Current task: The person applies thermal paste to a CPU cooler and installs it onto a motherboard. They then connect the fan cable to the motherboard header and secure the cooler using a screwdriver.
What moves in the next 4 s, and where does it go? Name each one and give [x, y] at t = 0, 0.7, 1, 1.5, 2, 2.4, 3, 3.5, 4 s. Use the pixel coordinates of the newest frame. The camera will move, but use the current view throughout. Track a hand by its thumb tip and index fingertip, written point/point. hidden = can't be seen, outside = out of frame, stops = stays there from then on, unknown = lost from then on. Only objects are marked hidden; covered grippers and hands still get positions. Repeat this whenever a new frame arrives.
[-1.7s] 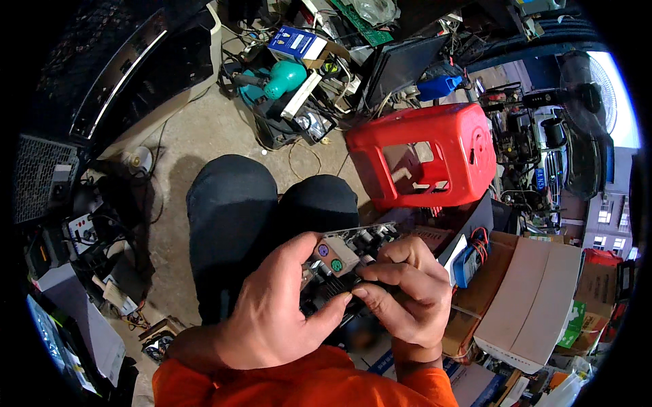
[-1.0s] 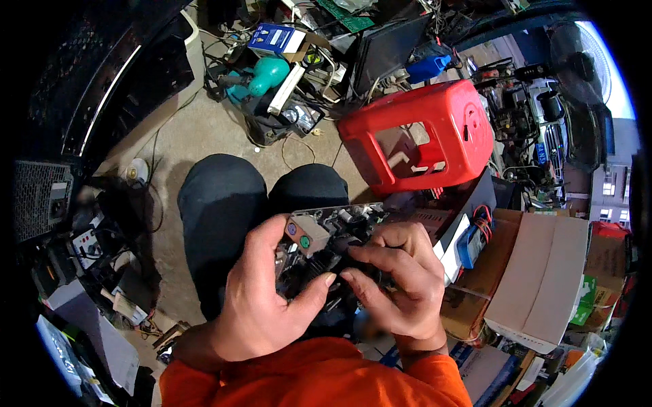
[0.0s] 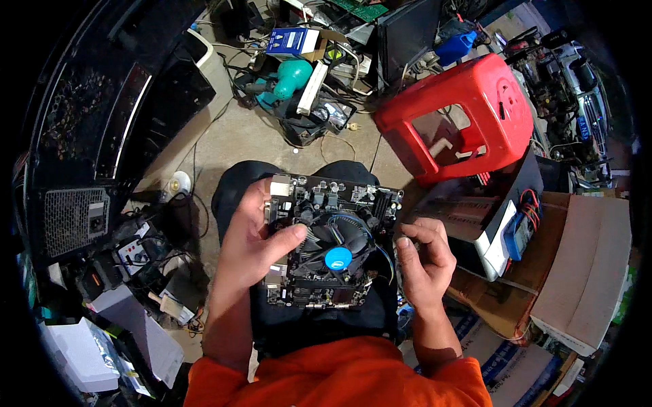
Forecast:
black motherboard with CPU cooler fan: [328, 242] [328, 243] [327, 244] [331, 271] [310, 304] [333, 308] [350, 308] stops
left hand: [308, 231]/[291, 182] [303, 218]/[281, 188] [299, 238]/[269, 196] [275, 307]/[191, 229] [277, 343]/[200, 274] [307, 352]/[284, 296] [314, 340]/[306, 308] [317, 343]/[303, 313] [311, 347]/[306, 309]
right hand: [397, 243]/[403, 230] [391, 245]/[397, 232] [375, 242]/[399, 204] [378, 299]/[426, 194] [354, 320]/[381, 288] [356, 320]/[377, 299] [345, 321]/[379, 308] [354, 331]/[382, 314] [340, 337]/[375, 314]

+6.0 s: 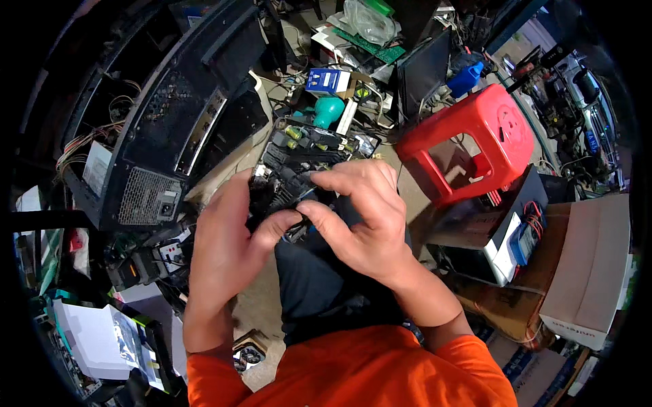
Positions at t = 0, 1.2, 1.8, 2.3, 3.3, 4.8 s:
black motherboard with CPU cooler fan: [297, 175] [298, 163] [268, 151] [272, 153] [342, 164] [349, 181]
left hand: [296, 215]/[263, 177] [296, 191]/[276, 161] [264, 134]/[262, 125] [267, 128]/[264, 118] [333, 183]/[322, 154] [352, 209]/[327, 185]
right hand: [311, 208]/[321, 181] [320, 190]/[327, 159] [287, 136]/[292, 119] [283, 124]/[296, 119] [359, 170]/[370, 162] [363, 196]/[376, 191]

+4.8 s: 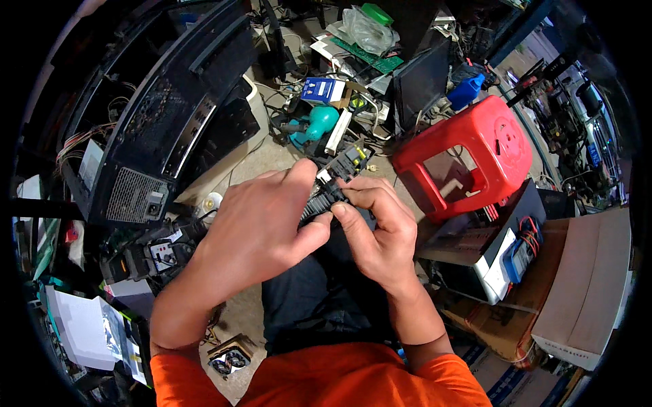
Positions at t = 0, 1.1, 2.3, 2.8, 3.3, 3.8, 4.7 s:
black motherboard with CPU cooler fan: [322, 191] [323, 192] [316, 182] [313, 199] [321, 200] [317, 209] [318, 211]
left hand: [323, 219]/[299, 194] [322, 217]/[302, 188] [254, 212]/[245, 180] [239, 247]/[227, 165] [297, 226]/[300, 177] [303, 232]/[302, 185] [301, 228]/[303, 191]
right hand: [337, 207]/[351, 202] [344, 201]/[349, 192] [388, 179]/[382, 170] [383, 182]/[379, 166] [404, 197]/[417, 177] [315, 235]/[332, 227] [319, 235]/[330, 232]

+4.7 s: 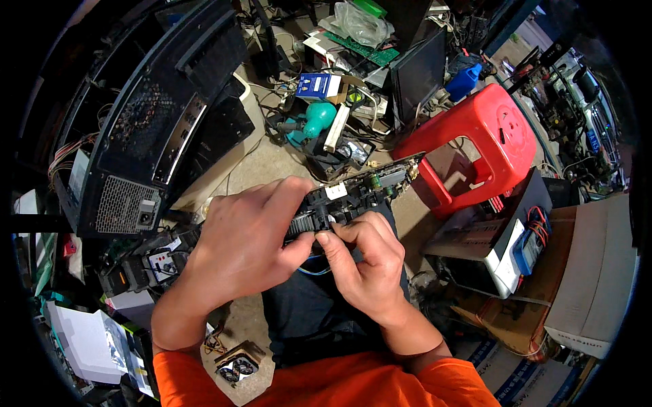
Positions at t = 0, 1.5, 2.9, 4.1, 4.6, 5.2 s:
black motherboard with CPU cooler fan: [321, 212] [314, 189] [326, 181] [318, 182] stops
left hand: [303, 232]/[303, 191] [307, 168]/[315, 140] [293, 191]/[298, 158] [294, 215]/[289, 163] [300, 213]/[292, 168] [303, 217]/[292, 176]
right hand: [323, 238]/[335, 234] [381, 211]/[382, 211] [318, 208]/[337, 210] [317, 209]/[330, 202] [317, 212]/[334, 214] [325, 208]/[328, 201]

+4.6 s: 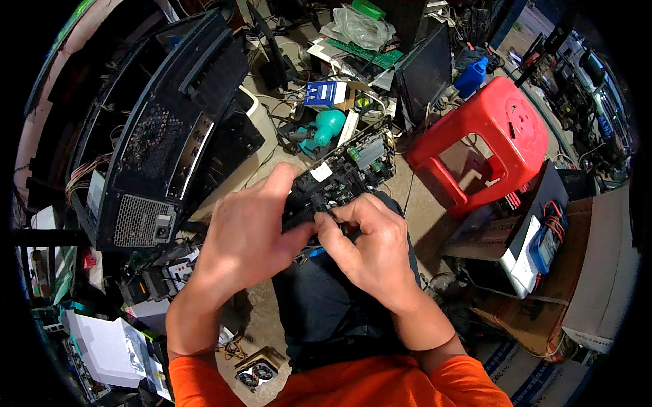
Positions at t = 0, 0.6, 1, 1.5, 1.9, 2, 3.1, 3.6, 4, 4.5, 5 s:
black motherboard with CPU cooler fan: [324, 191] [322, 193] [322, 191] [322, 194] [323, 198] [322, 197] [323, 197] [307, 202] stops
left hand: [305, 223]/[295, 180] [309, 227]/[296, 187] [305, 226]/[293, 182] [310, 225]/[292, 191] [312, 228]/[297, 186] [311, 227]/[295, 187] [310, 230]/[297, 184] [277, 270]/[266, 186] [305, 262]/[265, 203] [307, 247]/[278, 206] [307, 244]/[281, 206]
right hand: [322, 221]/[339, 223] [330, 217]/[333, 210] [334, 220]/[341, 210] [326, 218]/[337, 215] [331, 217]/[340, 216] [331, 219]/[340, 215] [327, 223]/[337, 217] [330, 206]/[339, 204] [343, 206]/[352, 196] [299, 248]/[287, 236] [295, 243]/[291, 238]

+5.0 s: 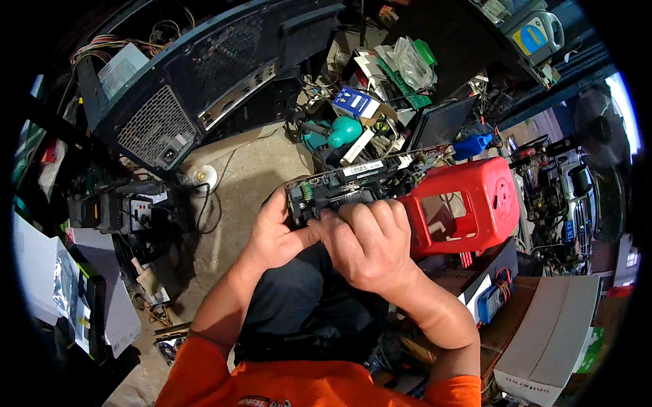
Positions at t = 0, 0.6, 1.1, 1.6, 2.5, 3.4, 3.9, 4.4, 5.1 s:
black motherboard with CPU cooler fan: [351, 191] [351, 190] [352, 193] [368, 199] [389, 213] [398, 215] stops
left hand: [324, 230]/[314, 184] [325, 232]/[312, 183] [340, 219]/[327, 156] [338, 259]/[333, 147] [388, 241]/[376, 192] [392, 242]/[388, 196] [388, 243]/[385, 201] [391, 243]/[389, 200] [377, 239]/[383, 202]
right hand: [326, 225]/[332, 217] [323, 226]/[334, 215] [373, 162]/[378, 144] [428, 198]/[417, 190] [431, 231]/[438, 215] [401, 236]/[422, 229] [404, 243]/[425, 229] [404, 239]/[421, 225] [406, 240]/[419, 227]

